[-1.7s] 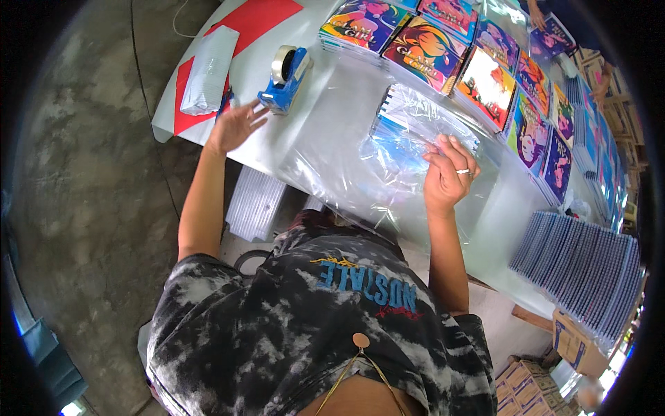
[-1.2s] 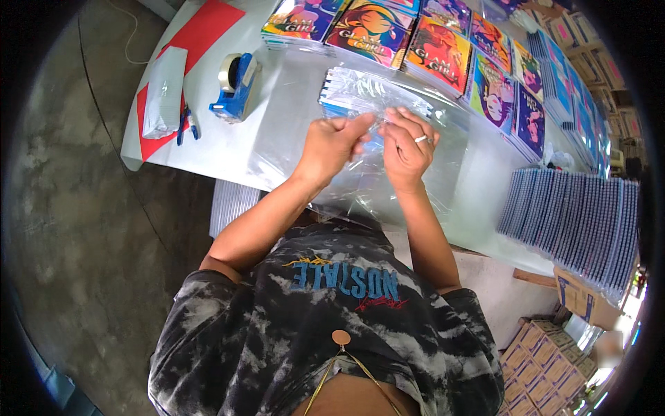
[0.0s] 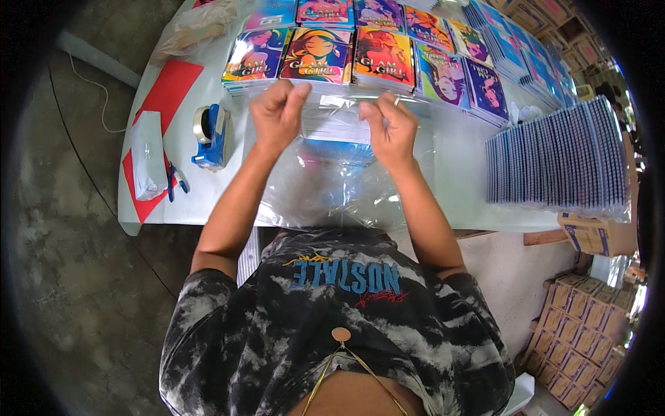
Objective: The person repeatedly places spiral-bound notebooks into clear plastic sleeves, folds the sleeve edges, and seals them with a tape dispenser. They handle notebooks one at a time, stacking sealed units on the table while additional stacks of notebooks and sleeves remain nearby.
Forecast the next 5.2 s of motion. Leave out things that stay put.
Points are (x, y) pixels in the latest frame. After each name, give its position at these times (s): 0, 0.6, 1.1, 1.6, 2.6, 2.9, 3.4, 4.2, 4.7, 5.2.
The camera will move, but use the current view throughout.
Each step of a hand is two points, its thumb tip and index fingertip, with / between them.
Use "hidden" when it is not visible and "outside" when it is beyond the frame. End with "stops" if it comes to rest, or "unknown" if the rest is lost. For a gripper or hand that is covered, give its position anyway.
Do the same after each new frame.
plastic-wrapped bundle of spiral notebooks: (338, 130) (341, 126) (341, 125) (340, 127) (348, 113) (347, 115) (352, 113) (351, 112) (348, 113) (344, 122)
left hand: (304, 90)/(297, 95) (300, 123)/(291, 103) (319, 130)/(315, 111) (301, 93)/(306, 98) (307, 114)/(299, 87) (318, 117)/(318, 102) (365, 133)/(350, 93) (350, 105)/(357, 93) (318, 145)/(323, 142) (200, 151)/(208, 155)
right hand: (360, 108)/(369, 110) (313, 137)/(321, 107) (361, 141)/(415, 118) (377, 101)/(372, 104) (327, 144)/(331, 115) (343, 94)/(352, 65) (356, 132)/(360, 103) (353, 129)/(347, 115) (360, 125)/(358, 125) (361, 122)/(362, 127)

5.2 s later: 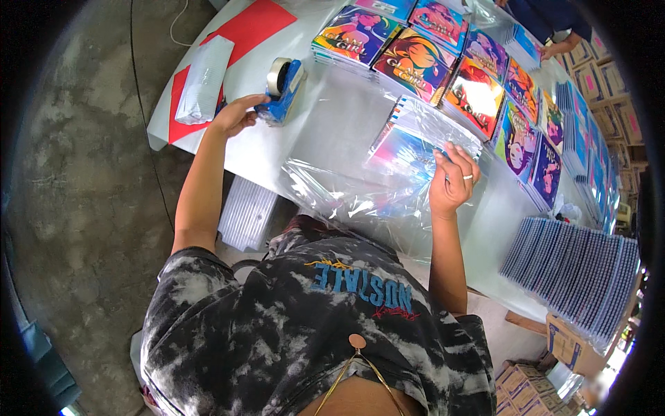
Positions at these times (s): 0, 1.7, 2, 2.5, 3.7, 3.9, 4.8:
plastic-wrapped bundle of spiral notebooks: (421, 144) (548, 216) hidden (623, 301) (617, 310) (616, 315) (625, 311)
left hand: (261, 99)/(267, 107) (511, 147)/(562, 127) unknown
right hand: (436, 152)/(437, 158) (563, 292)/(606, 292) unknown

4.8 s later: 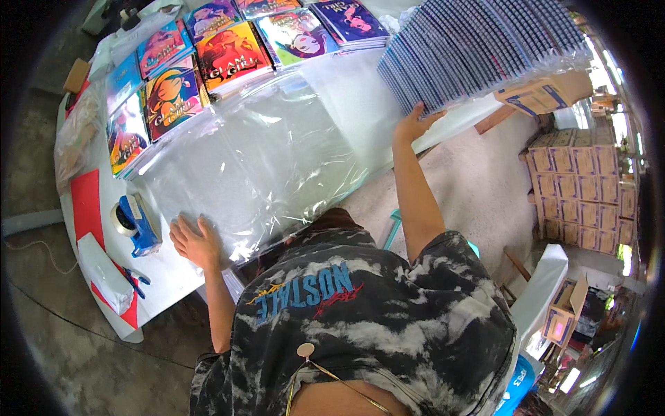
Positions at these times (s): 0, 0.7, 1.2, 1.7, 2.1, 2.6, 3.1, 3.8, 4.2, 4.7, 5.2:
dark purple Glam Girl notebook: (351, 21) (351, 21) (351, 21) (351, 21) (351, 21) (351, 21) (351, 21) (353, 24) outside (228, 148) (228, 148)
Glam Girl notebook with orange headband portrait: (173, 99) (173, 99) (173, 99) (173, 99) (173, 99) (173, 99) (173, 99) (176, 100) (172, 100) (204, 164) (227, 171)
left hand: (200, 221)/(179, 217) (200, 220)/(179, 217) (201, 221)/(180, 217) (201, 221)/(180, 218) (203, 222)/(181, 217) (204, 220)/(182, 216) (205, 218)/(179, 212) (174, 103)/(142, 112) (168, 96)/(143, 110) (174, 168)/(167, 173) (131, 131)/(108, 144)
right hand: (418, 104)/(443, 115) (431, 92)/(455, 110) (465, 78)/(486, 92) (462, 79)/(487, 92) (463, 81)/(495, 94) (473, 68)/(516, 42) (315, 174)/(322, 142) (356, 23)/(385, 21) outside (283, 116)/(270, 112) (309, 31)/(324, 21)

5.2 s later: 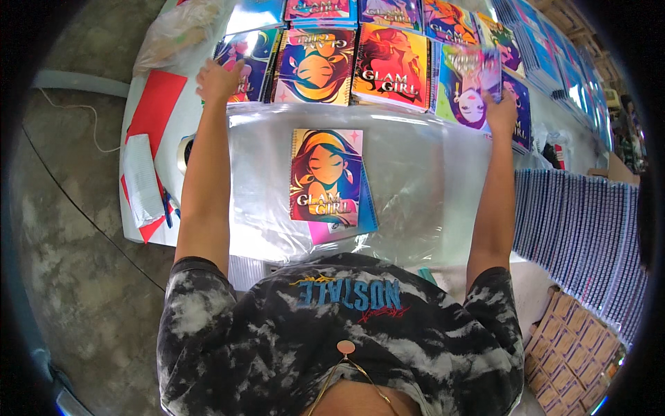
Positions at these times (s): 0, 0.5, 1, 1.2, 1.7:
green and lilac Glam Girl notebook: (470, 85) (395, 104) (336, 223) (336, 223) hidden
teal, purple and yellow Glam Girl notebook: (244, 64) (233, 69) (308, 163) (317, 181) (339, 126)
red and orange Glam Girl notebook: (391, 67) (391, 67) (391, 67) (395, 64) (337, 181)
left hand: (246, 62)/(212, 59) (226, 74)/(193, 77) (283, 183)/(277, 190) (298, 203)/(282, 201) (246, 145)/(234, 133)
right hand: (479, 92)/(496, 90) (433, 128)/(431, 121) (379, 88)/(396, 77) (354, 71)/(393, 53) (362, 159)/(342, 148)

